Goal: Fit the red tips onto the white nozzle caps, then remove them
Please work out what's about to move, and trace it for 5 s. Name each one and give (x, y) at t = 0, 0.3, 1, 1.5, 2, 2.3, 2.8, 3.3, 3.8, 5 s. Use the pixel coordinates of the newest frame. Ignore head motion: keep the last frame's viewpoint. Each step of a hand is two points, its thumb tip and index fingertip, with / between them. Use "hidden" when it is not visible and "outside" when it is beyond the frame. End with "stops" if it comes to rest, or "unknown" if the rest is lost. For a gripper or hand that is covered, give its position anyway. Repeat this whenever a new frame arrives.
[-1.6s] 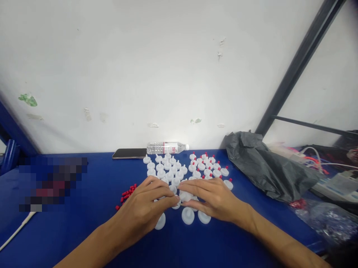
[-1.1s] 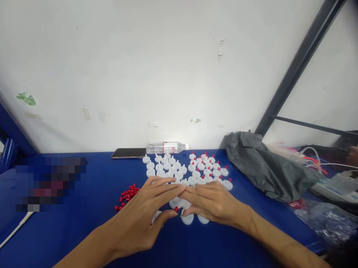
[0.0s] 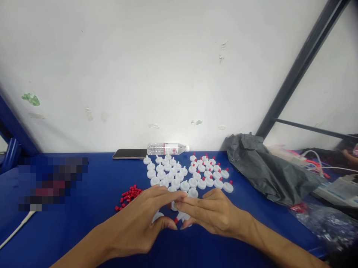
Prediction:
white nozzle cap: (183, 215) (185, 198) (207, 191) (204, 195) (201, 194) stops
red tip: (176, 220) (179, 208) (204, 186) stops
white nozzle cap: hidden hidden (217, 210) (217, 210) (217, 210) (216, 210) (217, 203) (195, 188) (186, 197) (185, 203)
left hand: (170, 221)/(185, 194) (174, 212)/(182, 185) (147, 181)/(146, 187) (146, 191)/(143, 193) (146, 188)/(144, 194) (144, 190)/(143, 195) (150, 183)/(151, 186) (157, 186)/(160, 187) (167, 195)/(174, 192) (173, 209)/(182, 209)
right hand: (187, 222)/(177, 204) (190, 206)/(180, 197) (203, 190)/(207, 190) (205, 191)/(210, 191) (234, 228)/(216, 204) (225, 225)/(215, 206) (223, 216)/(217, 203) (199, 199)/(191, 184) (188, 204)/(181, 188) (193, 210)/(180, 195)

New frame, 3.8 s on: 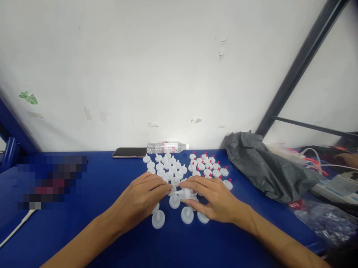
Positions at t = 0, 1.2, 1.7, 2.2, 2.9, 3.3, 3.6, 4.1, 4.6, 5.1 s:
white nozzle cap: (186, 194) (185, 200) (184, 202) (203, 178) (211, 194) (210, 197) stops
red tip: hidden (178, 207) (189, 191) (197, 180) (207, 187) (213, 191) hidden hidden hidden hidden
white nozzle cap: (192, 180) (192, 180) (192, 180) (192, 180) (192, 180) (192, 180) (192, 181) (195, 177) (184, 192) (183, 193)
left hand: (166, 193)/(174, 190) (173, 207)/(182, 207) (174, 207)/(180, 209) unknown
right hand: (188, 201)/(180, 185) (193, 207)/(180, 192) (192, 211)/(178, 195) (203, 179)/(196, 178) (209, 192)/(212, 194) (203, 182)/(199, 180) (197, 190)/(189, 182) (197, 185)/(192, 175) (188, 201)/(180, 191) (190, 202)/(184, 193)

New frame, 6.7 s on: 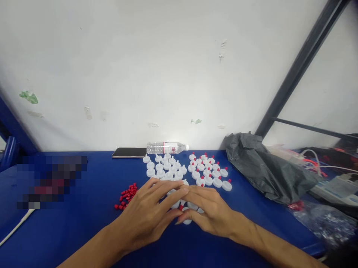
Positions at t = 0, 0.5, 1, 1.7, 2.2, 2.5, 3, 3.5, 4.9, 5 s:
white nozzle cap: (183, 198) (194, 183) (195, 175) (193, 179) hidden hidden hidden hidden hidden hidden
red tip: (181, 208) (190, 192) (193, 170) (196, 175) hidden hidden hidden hidden hidden hidden
white nozzle cap: (191, 192) (191, 192) (191, 192) (191, 192) (191, 192) (191, 191) (193, 184) (188, 205) (184, 195) (186, 191)
left hand: (177, 209)/(187, 192) (162, 186)/(167, 181) (144, 188)/(138, 191) (144, 185)/(142, 191) (148, 185)/(150, 189) (151, 182)/(153, 184) (159, 187)/(165, 185) (175, 206)/(184, 205) (174, 209)/(188, 207) (168, 202)/(185, 198)
right hand: (180, 223)/(172, 196) (190, 193)/(184, 191) (197, 173)/(193, 170) (194, 178)/(191, 176) (195, 177)/(192, 177) (194, 191)/(193, 188) (191, 190)/(190, 186) (181, 218)/(189, 205) (185, 213)/(175, 189) (189, 205)/(180, 184)

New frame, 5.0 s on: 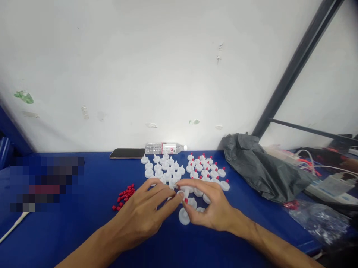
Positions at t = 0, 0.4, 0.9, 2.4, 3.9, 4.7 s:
white nozzle cap: (185, 191) (196, 180) (196, 172) hidden hidden hidden
red tip: (186, 200) (195, 187) (193, 179) hidden hidden hidden
white nozzle cap: (182, 185) (182, 185) (182, 185) (182, 185) (181, 198) (182, 197)
left hand: (167, 202)/(184, 198) (148, 178)/(155, 178) (138, 184)/(137, 188) (144, 182)/(146, 185) (163, 196)/(175, 196) (169, 202)/(179, 204)
right hand: (188, 205)/(179, 184) (196, 191)/(188, 178) (197, 176)/(194, 177) (195, 187)/(193, 189) (183, 207)/(178, 200) (180, 211)/(176, 193)

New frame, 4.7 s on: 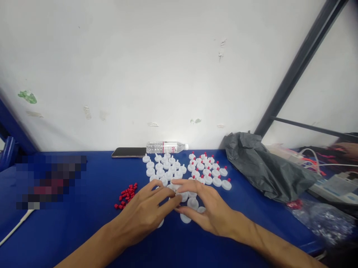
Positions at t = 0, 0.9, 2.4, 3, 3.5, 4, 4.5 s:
white nozzle cap: (183, 196) (182, 198) (197, 187) (214, 186) (215, 189) (217, 190) hidden
red tip: hidden (179, 208) (195, 192) hidden hidden (219, 184) hidden
left hand: (170, 201)/(180, 203) (178, 207)/(185, 193) (164, 185)/(172, 181) (137, 170)/(154, 170) (133, 170)/(151, 169) (129, 170)/(145, 167) (135, 176)/(130, 182)
right hand: (181, 210)/(177, 192) (182, 219)/(178, 190) (190, 198)/(191, 191) (208, 181)/(216, 185) (212, 183)/(215, 186) (209, 175)/(212, 176) (211, 222)/(202, 211)

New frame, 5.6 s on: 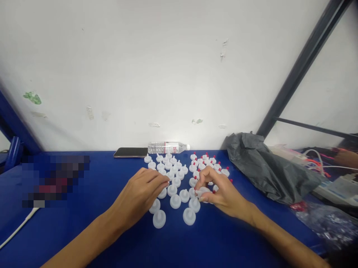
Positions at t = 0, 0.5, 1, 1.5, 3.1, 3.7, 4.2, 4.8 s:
white nozzle cap: (203, 194) (193, 210) (191, 204) (171, 192) (159, 184) (166, 208) (180, 176) (190, 154)
red tip: hidden hidden hidden hidden hidden (157, 225) (178, 176) (191, 148)
left hand: (164, 184)/(170, 183) (175, 208)/(192, 209) (174, 209)/(186, 208) (167, 206)/(178, 207) (159, 182)/(162, 187) (173, 191)/(158, 205) (155, 176)/(159, 195) (132, 168)/(133, 172)
right hand: (195, 198)/(201, 187) (183, 220)/(193, 207) (185, 222)/(186, 200) (176, 218)/(173, 189) (166, 227)/(162, 194) (167, 222)/(160, 215) unknown

